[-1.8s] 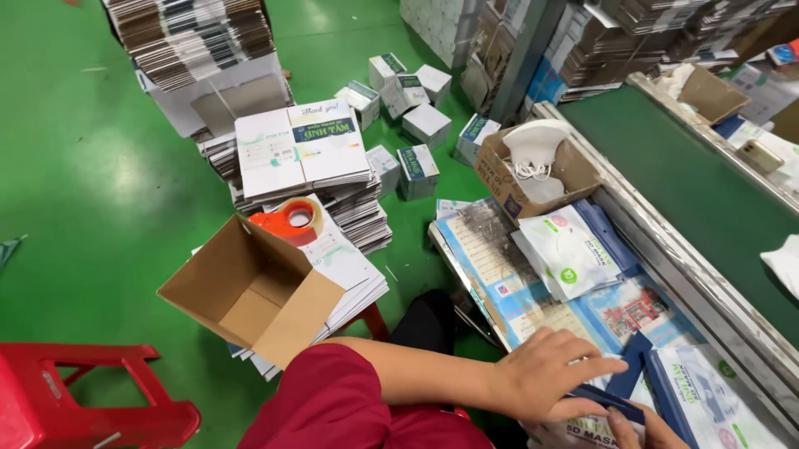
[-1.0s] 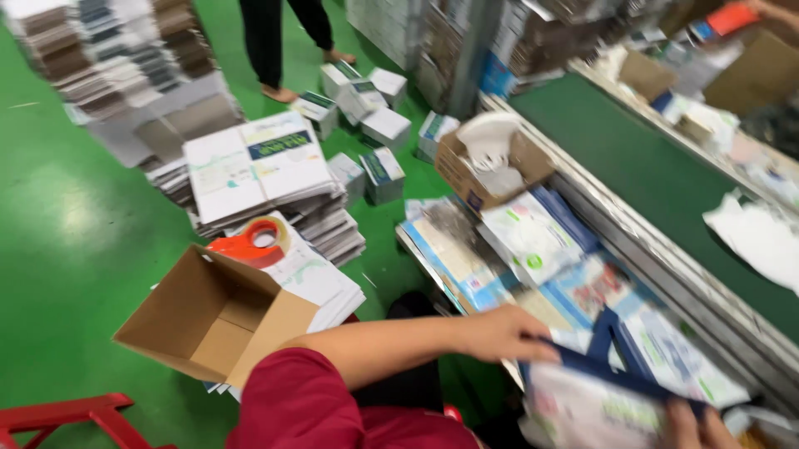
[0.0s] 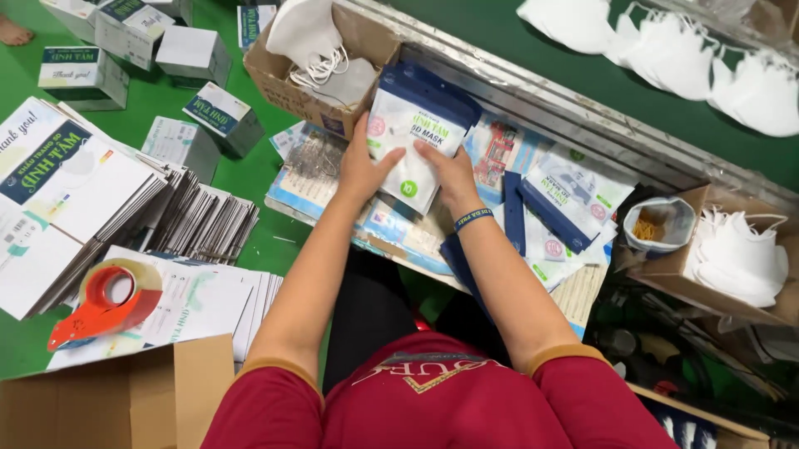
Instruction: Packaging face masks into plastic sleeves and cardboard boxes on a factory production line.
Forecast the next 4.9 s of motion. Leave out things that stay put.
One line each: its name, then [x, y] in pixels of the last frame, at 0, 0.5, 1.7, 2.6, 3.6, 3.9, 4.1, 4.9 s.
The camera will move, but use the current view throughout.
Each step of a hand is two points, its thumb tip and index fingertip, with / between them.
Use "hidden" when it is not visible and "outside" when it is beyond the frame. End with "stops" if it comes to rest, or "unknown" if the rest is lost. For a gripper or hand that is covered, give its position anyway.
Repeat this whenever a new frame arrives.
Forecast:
filled white and navy mask pouch: [416, 140] [423, 205] [55, 411] [125, 357] hidden hidden hidden hidden
stack of filled mask pouches: [422, 131] [426, 190] outside [114, 380] hidden hidden hidden hidden
pile of empty mask pouches: [549, 224] [549, 224] [549, 224] [549, 224] [544, 238] [551, 217] [552, 217] [594, 188]
left hand: [403, 154]/[366, 110] [402, 235]/[370, 147] [16, 431]/[33, 387] [97, 309]/[54, 318] [477, 319]/[520, 267] [491, 308]/[517, 263] [499, 309]/[519, 265] [522, 114]/[530, 70]
right hand: [422, 145]/[430, 136] [438, 225]/[446, 169] [404, 366]/[372, 329] [437, 339]/[420, 302] [565, 236]/[583, 204] [523, 231]/[561, 202] [528, 225]/[550, 197] [574, 69]/[600, 22]

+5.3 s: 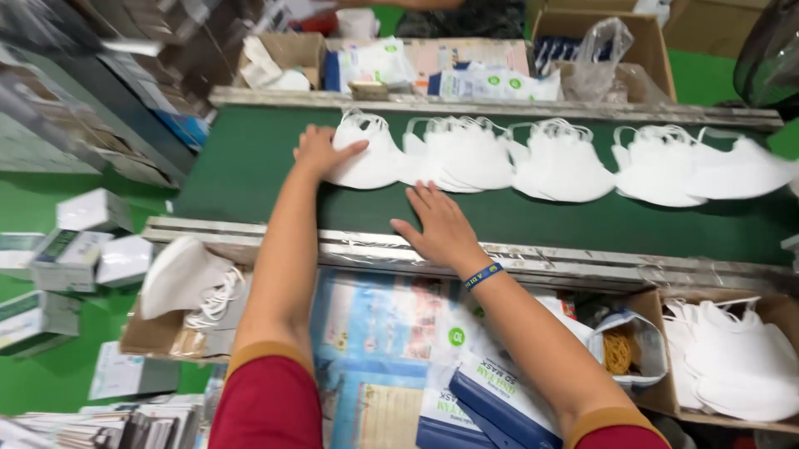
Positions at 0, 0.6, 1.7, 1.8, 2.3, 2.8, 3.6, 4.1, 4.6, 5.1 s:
bundle of white masks: [366, 156] [331, 259] outside outside outside outside outside [361, 448] outside hidden
white and navy mask pouch: hidden hidden outside outside [454, 446] [461, 379] [464, 390] [423, 448] outside outside
left hand: [364, 153]/[335, 138] [335, 266]/[324, 228] [155, 443]/[160, 422] outside/[182, 431] outside/[288, 435] outside/[437, 426] outside/[432, 419] [382, 428]/[390, 408] outside outside
right hand: [396, 224]/[414, 188] [388, 302]/[407, 228] outside outside [453, 442]/[455, 430] [483, 390]/[483, 381] [473, 383]/[460, 371] outside/[378, 424] outside outside

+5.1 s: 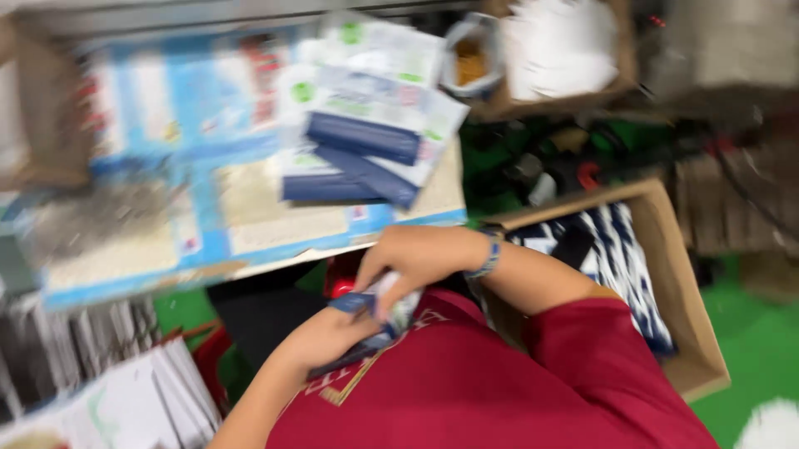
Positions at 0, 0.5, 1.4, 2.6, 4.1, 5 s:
white and navy mask pouch: [375, 322] [403, 243] [187, 103] stops
bundle of white masks: hidden hidden outside [266, 206] [346, 144] [380, 240]
white and navy mask pouch: [372, 90] [372, 90] [372, 90] [372, 90] [412, 68] [389, 234]
left hand: [374, 321]/[381, 316] [381, 230]/[370, 219] outside [254, 207]/[234, 175] [331, 128]/[332, 111] [398, 242]/[401, 233]
right hand: [374, 309]/[352, 277] [412, 217]/[408, 214] outside [262, 205]/[259, 184] [379, 100]/[365, 88] [379, 229]/[351, 179]

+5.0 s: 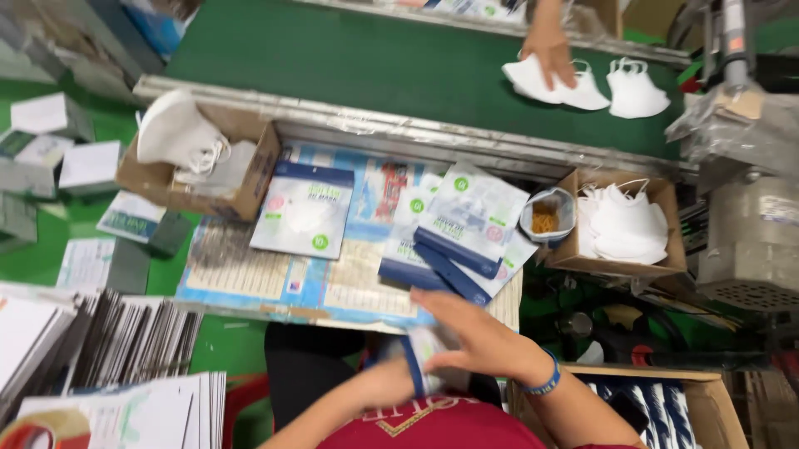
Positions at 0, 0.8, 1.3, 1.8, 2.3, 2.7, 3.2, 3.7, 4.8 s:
pile of empty mask pouches: [459, 234] [459, 234] [459, 234] [459, 234] [464, 247] [433, 229] [422, 221] stops
white and navy mask pouch: [431, 362] [421, 331] [405, 335] [301, 217] [298, 224] stops
bunch of loose white masks: [622, 224] [622, 224] [622, 224] [622, 224] [622, 224] [622, 224] [608, 201] [605, 193] [457, 244]
left hand: [435, 369]/[440, 359] [405, 306]/[400, 296] [369, 324]/[362, 315] [325, 225]/[327, 196] [439, 244]/[428, 211] [387, 251]/[372, 220] [365, 274]/[358, 246] [362, 280]/[351, 250] [355, 283]/[333, 250]
right hand: [423, 356]/[407, 304] [428, 299]/[426, 297] [442, 309]/[431, 305] [475, 294]/[484, 266] [494, 284]/[524, 262] [449, 248]/[485, 218] [565, 217]/[616, 186] [602, 210]/[612, 192] [463, 261]/[460, 248]

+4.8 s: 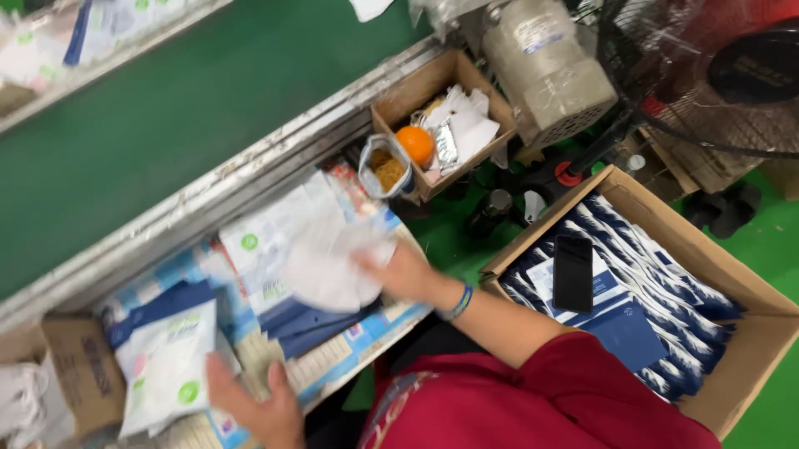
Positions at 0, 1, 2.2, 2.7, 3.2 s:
bunch of loose white masks: [335, 262] [296, 352] [267, 266] [266, 306] [298, 337]
few loose white masks: [464, 122] [458, 119] [327, 236] hidden hidden
single white mask: hidden hidden [468, 107] [461, 107] [439, 99]
left hand: [272, 357]/[224, 348] [307, 368]/[285, 350] [289, 290]/[271, 246] [272, 325]/[238, 299] [306, 362]/[258, 329]
right hand: [355, 269]/[345, 257] [466, 134]/[468, 108] [349, 235]/[342, 225] [471, 86]/[469, 86] [444, 109]/[443, 105]

